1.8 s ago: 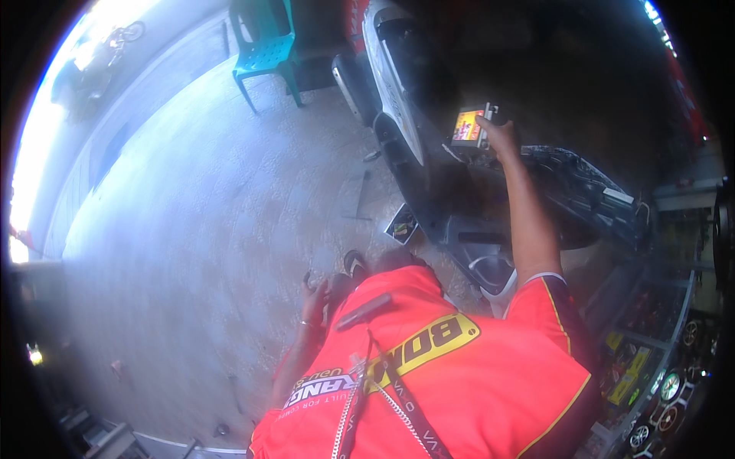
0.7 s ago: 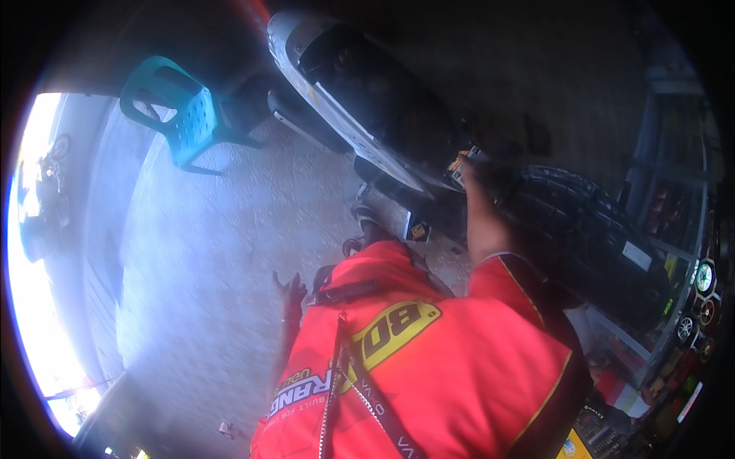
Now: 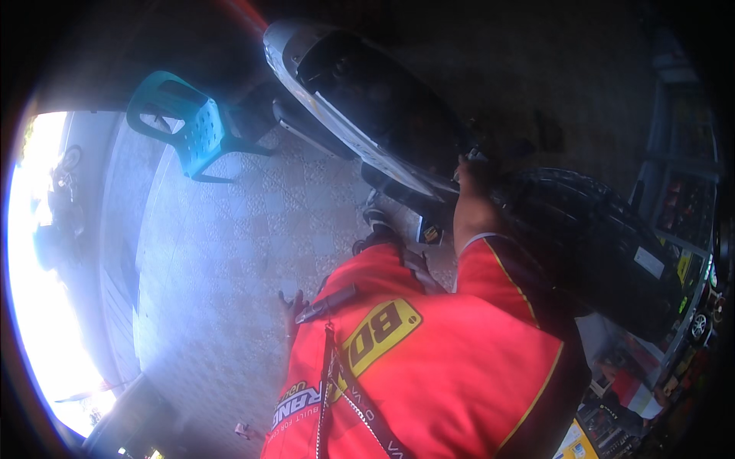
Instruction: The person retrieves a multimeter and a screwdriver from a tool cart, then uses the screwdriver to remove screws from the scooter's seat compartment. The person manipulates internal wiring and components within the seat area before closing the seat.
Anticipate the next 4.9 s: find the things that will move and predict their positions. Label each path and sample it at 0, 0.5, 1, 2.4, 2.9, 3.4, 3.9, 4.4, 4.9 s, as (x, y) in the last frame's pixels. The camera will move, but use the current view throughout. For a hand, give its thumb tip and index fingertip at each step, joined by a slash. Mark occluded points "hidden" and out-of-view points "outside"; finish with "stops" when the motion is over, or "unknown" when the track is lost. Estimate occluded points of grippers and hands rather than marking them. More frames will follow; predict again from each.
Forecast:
left hand: (299, 293)/(279, 291) (299, 298)/(286, 300) (296, 300)/(283, 304) (311, 277)/(300, 264) (331, 292)/(331, 279) (354, 307)/(352, 291) (473, 316)/(474, 297) (541, 332)/(546, 313) (555, 300)/(549, 282)
right hand: (462, 158)/(474, 163) (478, 149)/(481, 145) (477, 144)/(480, 143) (428, 202)/(435, 199) (447, 362)/(449, 366) (490, 310)/(488, 306) (500, 367)/(500, 364) (548, 358)/(546, 354) (541, 368)/(536, 371)

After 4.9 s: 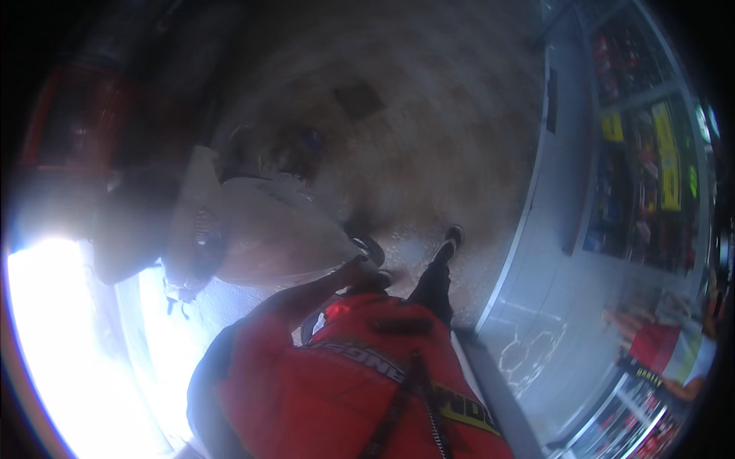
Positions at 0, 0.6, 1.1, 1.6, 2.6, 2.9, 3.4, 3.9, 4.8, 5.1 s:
long screwdriver with teal handle: hidden hidden (342, 102) (342, 102) (349, 79) (322, 16) (251, 40) (176, 83) (152, 179) (162, 193)
left hand: (373, 276)/(365, 257) (414, 212)/(393, 198) (399, 154)/(381, 160) (398, 111)/(387, 125) (392, 59)/(381, 86) (333, 48)/(311, 69) (259, 76)/(251, 98) (236, 112)/(240, 128) (199, 127)/(211, 140) (206, 124)/(220, 132)
right hand: (445, 369)/(444, 373) (550, 117)/(550, 119) (496, 98)/(497, 98) (386, 50)/(389, 50) (367, 72)/(361, 76) (330, 16)/(332, 16) (264, 11)/(271, 10) (186, 64)/(188, 66) (153, 174)/(155, 180) (161, 187)/(163, 193)

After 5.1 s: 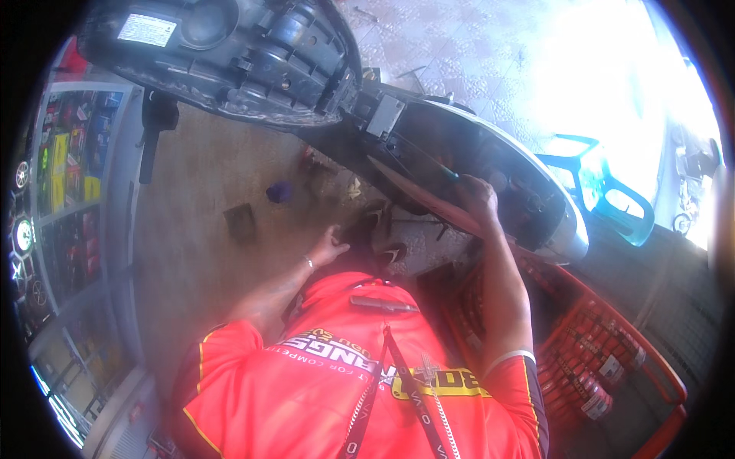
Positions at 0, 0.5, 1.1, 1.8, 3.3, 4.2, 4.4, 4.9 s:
long screwdriver with teal handle: (440, 165) (434, 165) (434, 165) (436, 164) (426, 158) (433, 159) stops
left hand: (349, 247)/(338, 228) (297, 259)/(305, 274) (298, 261)/(309, 279) (294, 258)/(296, 269) (327, 203)/(312, 188) (379, 155)/(373, 139) stops
right hand: (457, 186)/(462, 178) (459, 189)/(464, 181) (461, 183)/(465, 178) (458, 186)/(464, 176) (433, 167)/(435, 160) (430, 161)/(430, 158) (425, 162)/(425, 159) (424, 163)/(424, 162)

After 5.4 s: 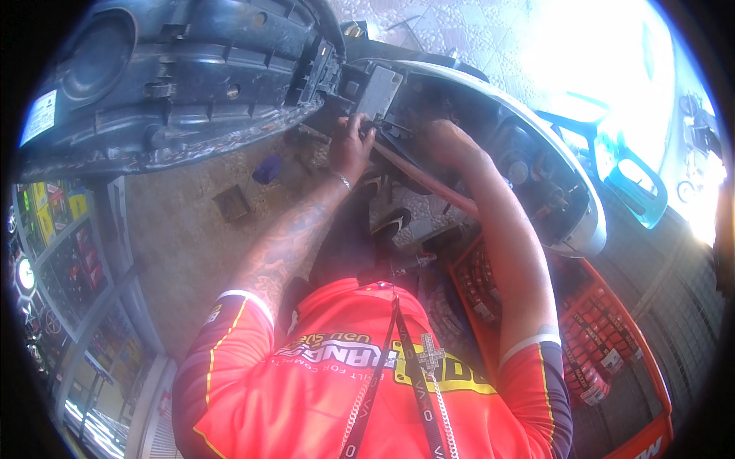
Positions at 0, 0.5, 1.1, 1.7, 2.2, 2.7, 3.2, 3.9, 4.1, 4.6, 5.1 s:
long screwdriver with teal handle: (442, 143) (461, 152) (395, 121) (407, 134) stops
right hand: (423, 144)/(421, 138) (421, 136)/(415, 131) (381, 121)/(389, 122) (380, 121)/(390, 124) (382, 121)/(390, 121) (380, 124)/(387, 123) (385, 124)/(389, 122) (383, 123)/(391, 124) (384, 123)/(389, 124) (382, 123)/(386, 120) (380, 125)/(381, 121)

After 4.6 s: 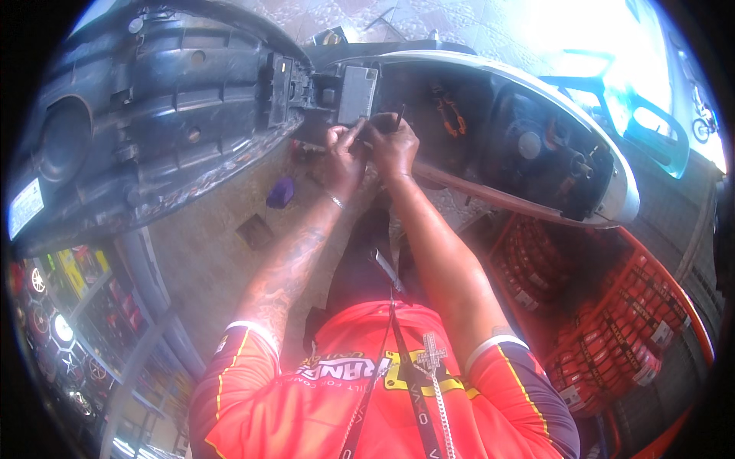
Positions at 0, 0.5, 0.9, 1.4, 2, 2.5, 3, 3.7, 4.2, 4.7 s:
long screwdriver with teal handle: (396, 135) (398, 136) (398, 136) (395, 136) (411, 177) (432, 287) (435, 162) (435, 152) (440, 138) (439, 141)
right hand: (371, 125)/(375, 121) (369, 127)/(370, 122) (368, 125)/(371, 123) (366, 124)/(371, 125) (382, 128)/(392, 134) (430, 277)/(430, 281) (459, 188)/(453, 160) (463, 175)/(456, 151) (475, 158)/(475, 140) (474, 162)/(476, 142)

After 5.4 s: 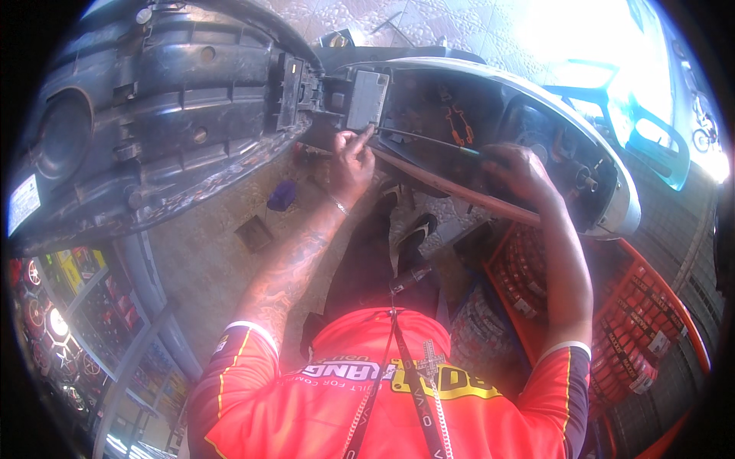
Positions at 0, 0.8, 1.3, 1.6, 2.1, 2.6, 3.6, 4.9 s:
right hand: (486, 166)/(487, 149) (487, 168)/(488, 161) (487, 168)/(490, 156) (485, 173)/(488, 166) (486, 165)/(492, 155) (486, 165)/(493, 154) (489, 175)/(495, 168) (476, 166)/(481, 165)

